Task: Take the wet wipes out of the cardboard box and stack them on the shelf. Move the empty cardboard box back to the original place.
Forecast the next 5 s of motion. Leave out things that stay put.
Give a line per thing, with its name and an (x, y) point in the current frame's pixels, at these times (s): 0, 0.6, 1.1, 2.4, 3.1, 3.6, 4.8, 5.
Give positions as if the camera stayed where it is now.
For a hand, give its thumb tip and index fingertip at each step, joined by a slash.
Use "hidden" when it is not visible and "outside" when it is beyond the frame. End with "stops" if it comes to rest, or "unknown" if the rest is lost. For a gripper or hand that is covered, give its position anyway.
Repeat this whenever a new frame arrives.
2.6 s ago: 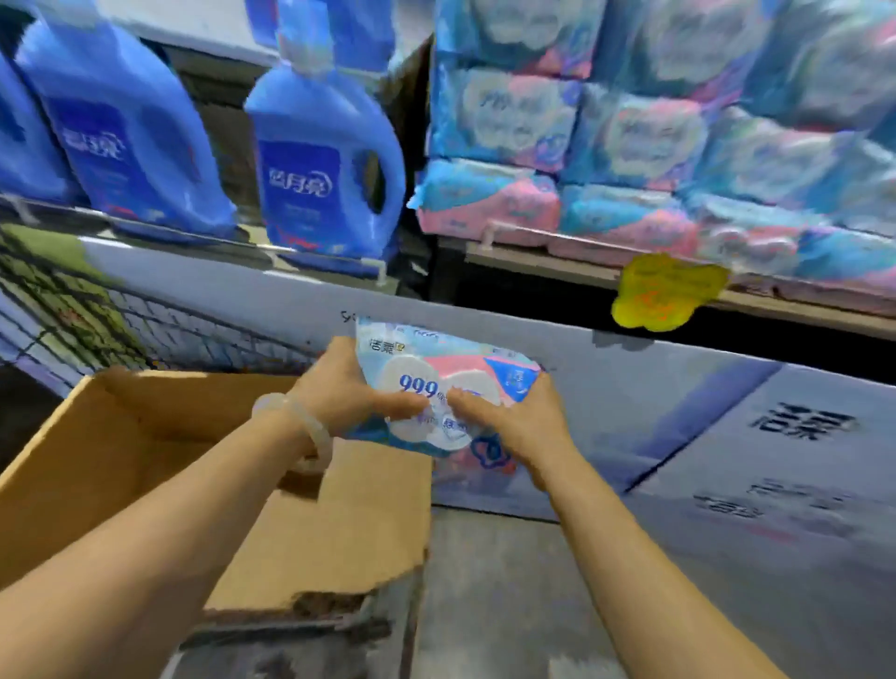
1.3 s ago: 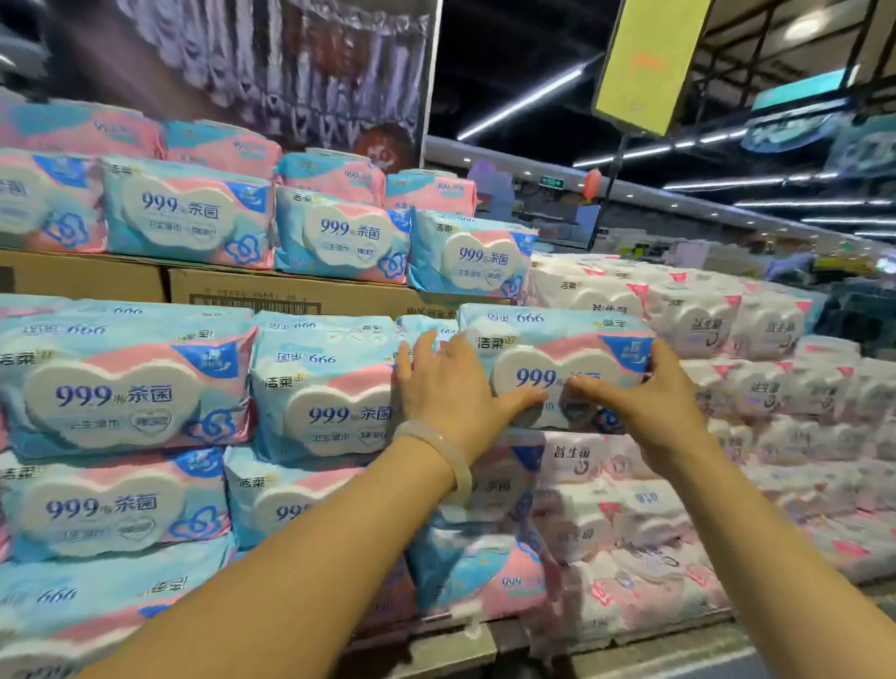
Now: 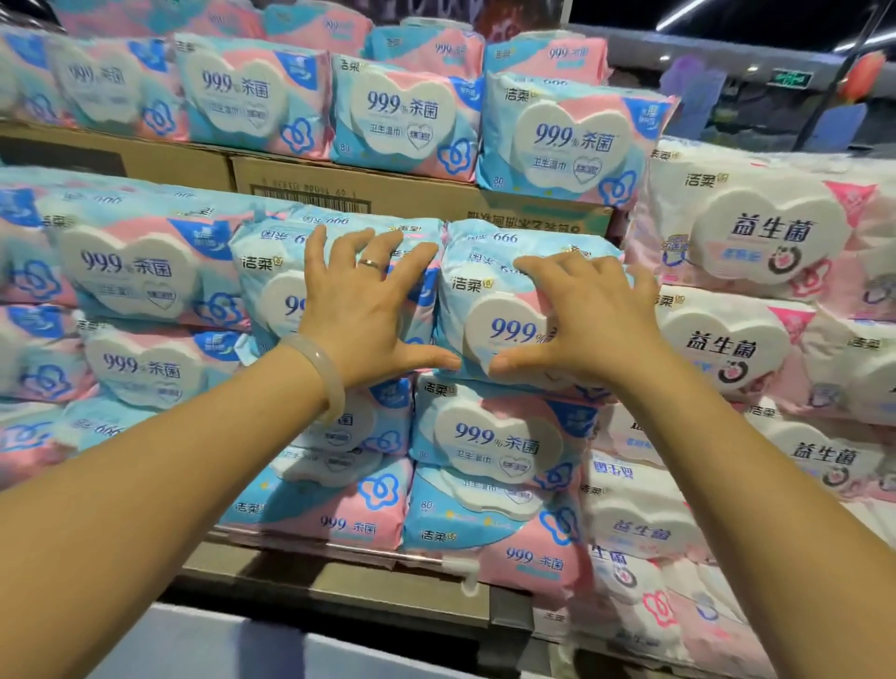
blue and pink wet wipes pack: (529, 311) (512, 331) hidden hidden hidden hidden hidden hidden
left hand: (459, 361)/(420, 260) (215, 398)/(156, 307) outside outside unknown
right hand: (486, 366)/(512, 257) (177, 419)/(174, 334) outside outside outside unknown

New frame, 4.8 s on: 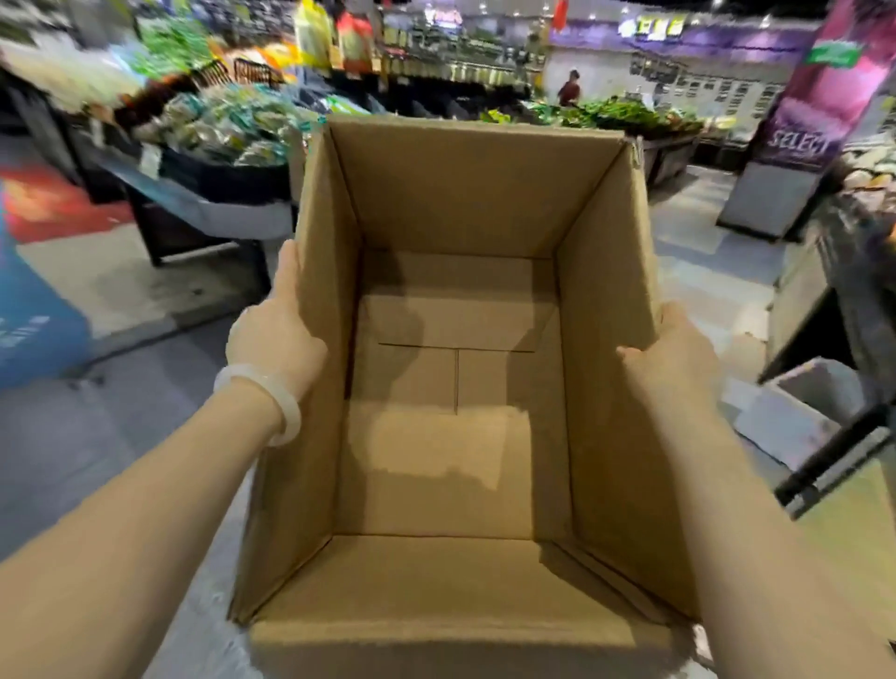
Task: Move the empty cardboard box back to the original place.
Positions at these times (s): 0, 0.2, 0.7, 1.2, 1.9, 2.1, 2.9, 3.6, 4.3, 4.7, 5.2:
open brown cardboard box: (465, 399) (334, 340) (160, 255) (56, 200) outside outside outside outside outside outside outside
left hand: (308, 323)/(281, 224) (175, 287)/(141, 204) outside outside outside outside outside outside outside outside outside
right hand: (622, 341)/(649, 323) (459, 285)/(474, 270) (253, 200)/(264, 190) (129, 158)/(136, 148) (57, 131)/(67, 125) (47, 116)/(53, 109) (18, 84)/(26, 79) outside/(0, 64) outside outside outside

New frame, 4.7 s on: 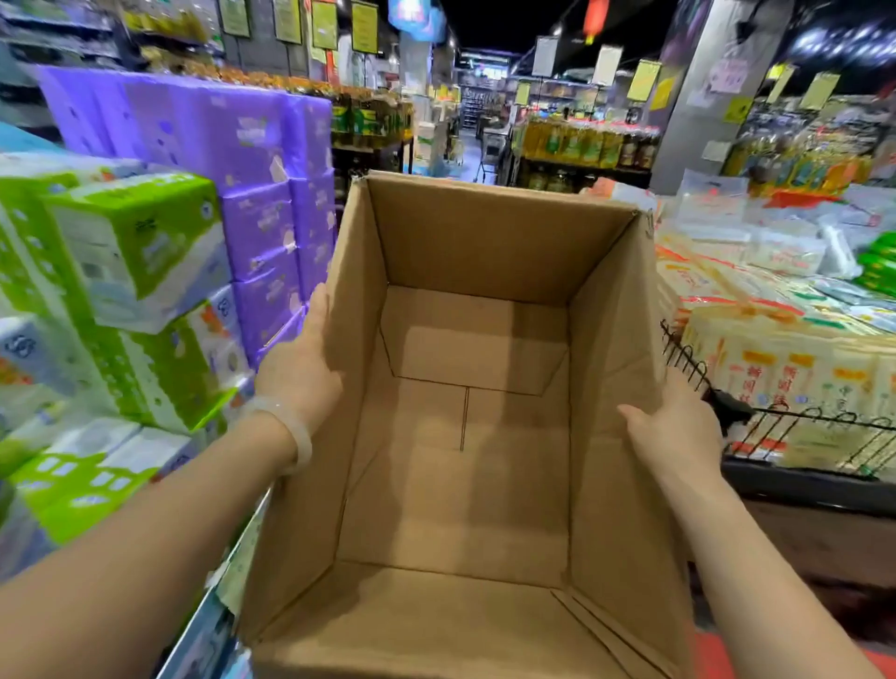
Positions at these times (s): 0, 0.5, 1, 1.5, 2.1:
open brown cardboard box: (473, 434) (470, 274) (447, 230) (405, 213) (349, 236)
left hand: (332, 365)/(314, 277) (401, 242)/(392, 197) (395, 214)/(387, 184) (363, 208)/(349, 188) (319, 242)/(298, 230)
right hand: (621, 395)/(645, 382) (545, 257)/(558, 253) (493, 213)/(501, 209) (434, 194)/(438, 191) (355, 222)/(356, 220)

